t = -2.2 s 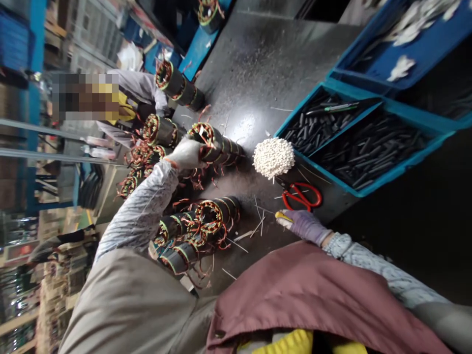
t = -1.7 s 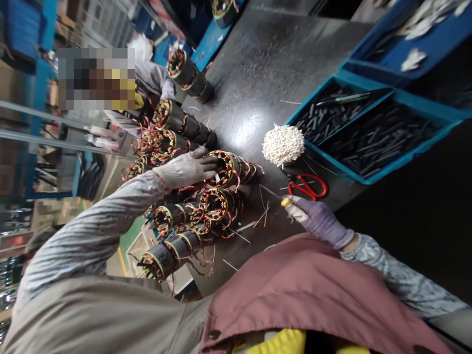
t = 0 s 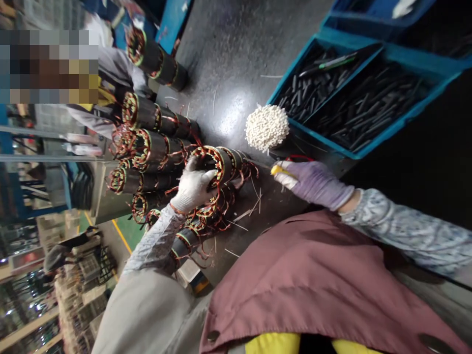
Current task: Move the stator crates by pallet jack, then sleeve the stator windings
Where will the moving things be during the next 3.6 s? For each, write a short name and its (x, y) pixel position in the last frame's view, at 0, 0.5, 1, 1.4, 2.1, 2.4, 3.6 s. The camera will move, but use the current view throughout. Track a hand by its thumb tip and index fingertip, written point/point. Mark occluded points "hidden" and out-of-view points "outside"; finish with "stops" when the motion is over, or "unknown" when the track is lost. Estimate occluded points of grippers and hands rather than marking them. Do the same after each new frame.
yellow-handled screwdriver: (275, 171) (268, 175) (268, 185) (266, 182) (273, 182) (269, 177) (273, 179)
left hand: (217, 187)/(217, 176) (219, 193)/(225, 183) (218, 193)/(223, 187) (219, 192)/(223, 182) (217, 190)/(214, 180) (215, 190)/(212, 182) (211, 190)/(209, 181)
right hand: (272, 175)/(270, 168) (270, 179)/(268, 171) (271, 188)/(271, 179) (265, 185)/(267, 177) (272, 185)/(275, 180) (266, 180)/(270, 176) (272, 184)/(276, 183)

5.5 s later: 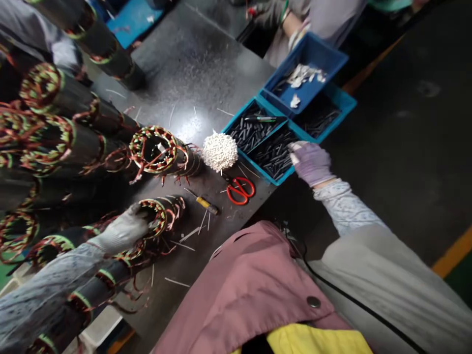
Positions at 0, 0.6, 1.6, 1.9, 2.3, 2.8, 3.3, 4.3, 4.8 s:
black insulating sleeve: hidden hidden hidden hidden hidden hidden (210, 212) (196, 221) (196, 221)
right hand: (290, 155)/(286, 147) (284, 151)/(282, 145) (205, 217)/(209, 212) (204, 215)/(202, 210) (201, 214)/(199, 215) (264, 166)/(270, 164) (217, 204)/(221, 204) (216, 197)/(212, 197) (265, 154)/(278, 157)

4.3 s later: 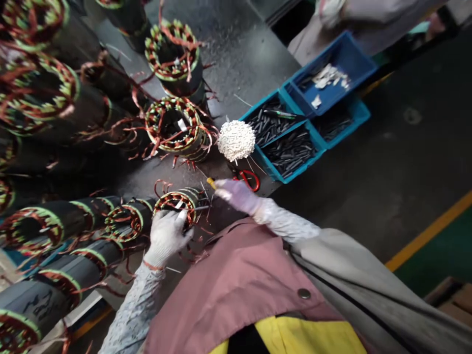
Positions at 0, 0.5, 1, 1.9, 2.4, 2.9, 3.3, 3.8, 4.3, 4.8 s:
copper-wound stator: (175, 211) (178, 209) (179, 208) (179, 211) (188, 215) (179, 213) (180, 213) (180, 211) (178, 217) (178, 204)
left hand: (190, 224)/(186, 215) (191, 225)/(188, 214) (193, 227)/(191, 210) (177, 221)/(179, 202) (185, 202)/(186, 197) (195, 216)/(196, 217) (184, 221)/(182, 220) (185, 222)/(188, 217) (190, 220)/(193, 222) (188, 199)/(189, 192)
right hand: (222, 186)/(218, 185) (277, 151)/(287, 156) unknown

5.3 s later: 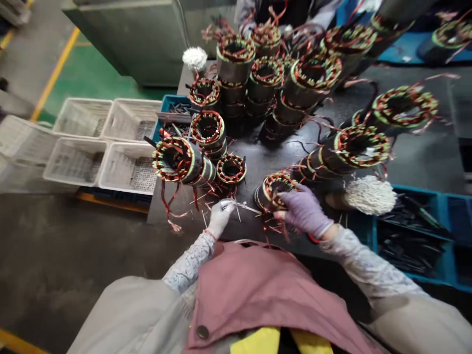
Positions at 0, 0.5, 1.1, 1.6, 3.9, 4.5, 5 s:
copper-wound stator: (280, 192) (233, 164) (228, 160) stops
copper-wound stator: hidden hidden (273, 196) (274, 195) (270, 161) (226, 150) (226, 150)
copper-wound stator: hidden hidden hidden hidden (288, 198) (271, 193) (278, 192)
left hand: (234, 203)/(237, 204) (235, 209)/(237, 210) (270, 204)/(271, 195) (287, 204)/(283, 207) (275, 195)/(273, 194) (247, 186)/(253, 178) (259, 196)/(261, 183)
right hand: (273, 210)/(273, 202) (229, 179)/(227, 176) (288, 207)/(287, 198) (273, 203)/(273, 194) unknown

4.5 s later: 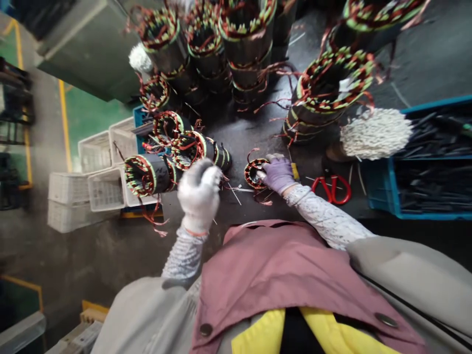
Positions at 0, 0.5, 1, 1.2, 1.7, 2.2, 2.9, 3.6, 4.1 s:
copper-wound stator: (257, 173) (261, 171) (261, 176) (260, 175) (261, 174) (256, 180) (253, 185) (257, 185) (253, 183)
left hand: (219, 178)/(226, 167) (252, 178)/(251, 164) (268, 173)/(265, 176) (270, 175)/(270, 176) (268, 177)/(269, 170) (262, 190)/(264, 178) (256, 201)/(258, 181) (251, 178)/(252, 183) (257, 199)/(258, 186)
right hand: (258, 172)/(261, 169) (272, 174)/(269, 175) (268, 185)/(264, 174) (270, 178)/(264, 168) (275, 176)/(267, 170) (271, 186)/(263, 179) (264, 191)/(262, 185) (265, 191)/(261, 185) (264, 191)/(264, 187)

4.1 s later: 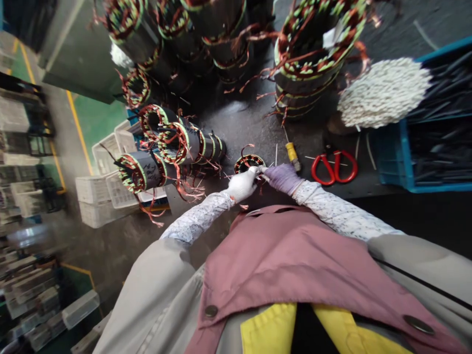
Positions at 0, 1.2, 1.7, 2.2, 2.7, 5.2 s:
copper-wound stator: (250, 170) (255, 167) (236, 179) (255, 169) hidden hidden
left hand: (256, 186)/(256, 172) (256, 162)/(259, 158) (222, 173)/(226, 172) (215, 199)/(215, 201) (208, 186)/(208, 190) (266, 87)/(274, 87)
right hand: (261, 177)/(263, 173) (251, 152)/(254, 139) (214, 171)/(218, 167) (253, 182)/(251, 174) unknown

